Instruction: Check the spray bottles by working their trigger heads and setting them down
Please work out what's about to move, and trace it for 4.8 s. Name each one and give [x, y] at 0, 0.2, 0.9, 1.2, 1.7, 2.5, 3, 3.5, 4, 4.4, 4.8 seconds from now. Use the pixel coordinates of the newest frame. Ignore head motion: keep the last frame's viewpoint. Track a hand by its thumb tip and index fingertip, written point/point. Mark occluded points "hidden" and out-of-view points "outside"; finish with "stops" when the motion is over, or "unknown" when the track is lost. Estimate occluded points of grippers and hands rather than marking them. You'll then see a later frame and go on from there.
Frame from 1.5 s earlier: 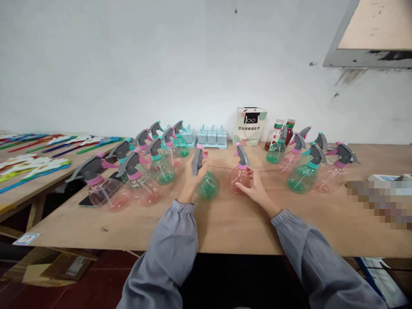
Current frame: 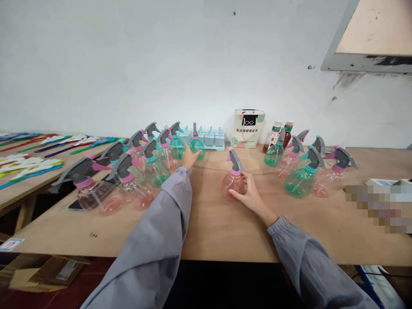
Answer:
pink spray bottle with pink trigger: [234, 179] [233, 179] [211, 194] [209, 198] [210, 194] [210, 198] [212, 202] [205, 187] [190, 166] [192, 161] [193, 155]
green spray bottle with teal trigger: [303, 178] [303, 178] [303, 178] [283, 181] [256, 179] [254, 179] [254, 181] [253, 183] [254, 183] [255, 182] [249, 186]
left hand: [200, 150]/[192, 144] [213, 156]/[213, 150] [214, 170]/[214, 163] [209, 170]/[215, 163] [207, 175]/[209, 170] [206, 176]/[209, 172] [208, 178]/[211, 172] [203, 169]/[205, 165] [195, 155]/[191, 153] unknown
right hand: [230, 190]/[237, 172] [227, 190]/[236, 170] [311, 166]/[336, 165] [285, 174]/[293, 171] [255, 178]/[259, 174] [256, 179]/[258, 174] [256, 180]/[258, 174] [256, 180]/[258, 174] [255, 181]/[257, 175] [255, 181]/[256, 176] [245, 184]/[250, 179]

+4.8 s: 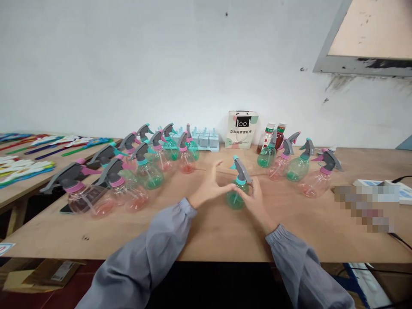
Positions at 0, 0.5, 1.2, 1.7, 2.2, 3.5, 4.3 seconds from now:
green spray bottle with teal trigger: [238, 190] [214, 188] [212, 195] [216, 194] [217, 194] [173, 172] [173, 173]
pink spray bottle with pink trigger: [280, 164] [280, 164] [261, 172] [257, 175] [256, 176] [253, 178] [221, 193]
left hand: [230, 184]/[221, 162] [221, 173]/[222, 165] [213, 176]/[216, 172] [211, 174]/[212, 172] [214, 175]/[215, 173] [182, 158]/[162, 147] [235, 180]/[226, 163]
right hand: [236, 186]/[241, 181] [284, 158]/[292, 155] [259, 164]/[262, 161] [255, 169]/[259, 161] [255, 169]/[260, 160] [252, 171]/[254, 167] [227, 195]/[224, 179]

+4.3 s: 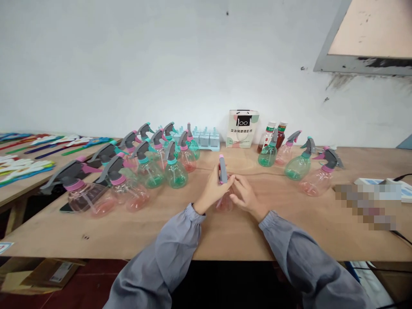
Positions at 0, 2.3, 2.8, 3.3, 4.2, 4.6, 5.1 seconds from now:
pink spray bottle with pink trigger: [223, 191] [215, 194] [216, 196] [181, 195] [162, 190] stops
green spray bottle with teal trigger: [268, 153] [246, 177] [247, 177] [247, 177] [245, 179] [235, 185] [219, 194]
left hand: [237, 177]/[227, 161] [214, 174]/[216, 170] [215, 175]/[217, 172] [188, 176]/[190, 171] [167, 181]/[147, 165] [251, 177]/[237, 158] [219, 169]/[220, 163]
right hand: [229, 193]/[226, 177] [249, 181]/[253, 166] [249, 181]/[253, 166] [250, 182]/[253, 167] [242, 186]/[247, 169] [227, 197]/[235, 175] [315, 166]/[353, 167]

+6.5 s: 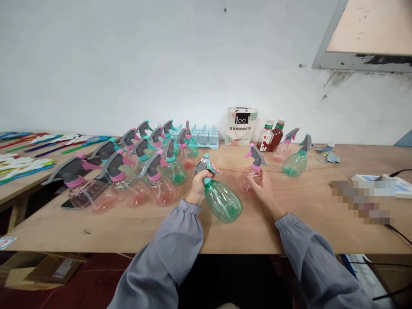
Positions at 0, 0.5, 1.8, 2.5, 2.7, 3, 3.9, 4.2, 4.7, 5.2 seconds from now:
green spray bottle with teal trigger: [220, 195] [222, 197] [216, 175] [212, 141] [213, 142] [214, 138] stops
pink spray bottle with pink trigger: [252, 176] [252, 176] [252, 176] [247, 178] [248, 178] [244, 178] [220, 190] stops
green spray bottle with teal trigger: [297, 160] [297, 160] [297, 160] [297, 160] [297, 160] [297, 160] [293, 160] [292, 160] [271, 165] [266, 167]
left hand: [212, 175]/[214, 169] [218, 176]/[221, 169] [224, 187]/[211, 170] [218, 149]/[207, 138] [217, 146]/[209, 140] [253, 178]/[243, 155] [217, 171]/[217, 168] [219, 173]/[219, 171] [221, 173]/[222, 173] [218, 173]/[218, 172]
right hand: [248, 176]/[254, 166] [249, 177]/[254, 166] [247, 177]/[253, 167] [241, 182]/[246, 172] [241, 183]/[246, 173] [236, 189]/[240, 175] [289, 154]/[303, 150] [288, 156]/[301, 151] [271, 163]/[279, 156] [266, 166]/[272, 160]

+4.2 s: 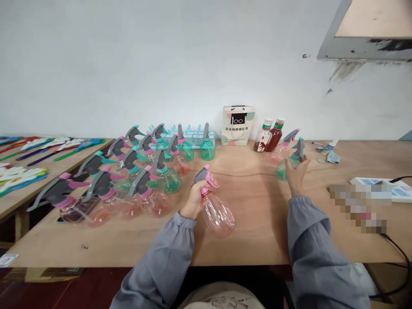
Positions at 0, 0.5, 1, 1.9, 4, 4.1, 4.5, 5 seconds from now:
pink spray bottle with pink trigger: [215, 209] [215, 210] [214, 207] [200, 162] [199, 158] stops
green spray bottle with teal trigger: [288, 164] [267, 172] [261, 174] [245, 187] [217, 197] [215, 199] [214, 209] [213, 216]
pink spray bottle with pink trigger: [281, 150] [281, 150] [281, 150] [281, 150] hidden [257, 182] [250, 193] [249, 193]
left hand: [211, 187]/[211, 183] [213, 187]/[214, 185] [210, 187]/[210, 185] [207, 148]/[204, 146] [216, 177]/[218, 170] [214, 178]/[216, 170] [208, 180]/[209, 181] [208, 189]/[213, 181]
right hand: [285, 159]/[299, 154] [266, 170]/[275, 161] [262, 173]/[268, 166] [245, 188]/[250, 178] unknown

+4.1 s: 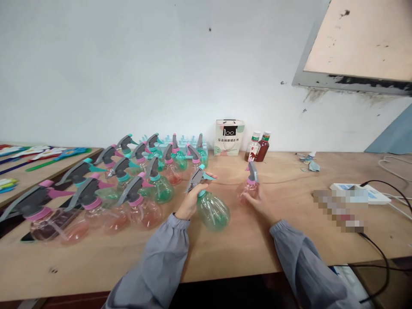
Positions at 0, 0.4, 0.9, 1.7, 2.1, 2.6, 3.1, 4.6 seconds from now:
green spray bottle with teal trigger: [210, 205] [210, 215] [208, 223] [201, 232] [191, 205] [194, 188] stops
pink spray bottle with pink trigger: [250, 189] [244, 199] [243, 200] [243, 199] [242, 200] [241, 199] [242, 208] [228, 231]
left hand: [209, 183]/[211, 176] [203, 186]/[204, 187] [203, 194]/[209, 187] [201, 203]/[203, 201] [194, 189]/[199, 182] [201, 177]/[196, 174] [202, 188]/[195, 181] [202, 187]/[195, 179]
right hand: [243, 197]/[247, 183] [238, 207]/[242, 191] [238, 207]/[242, 191] [238, 206]/[243, 190] [241, 199]/[247, 180] [235, 182]/[232, 169] [242, 183]/[234, 177] [233, 197]/[229, 191]

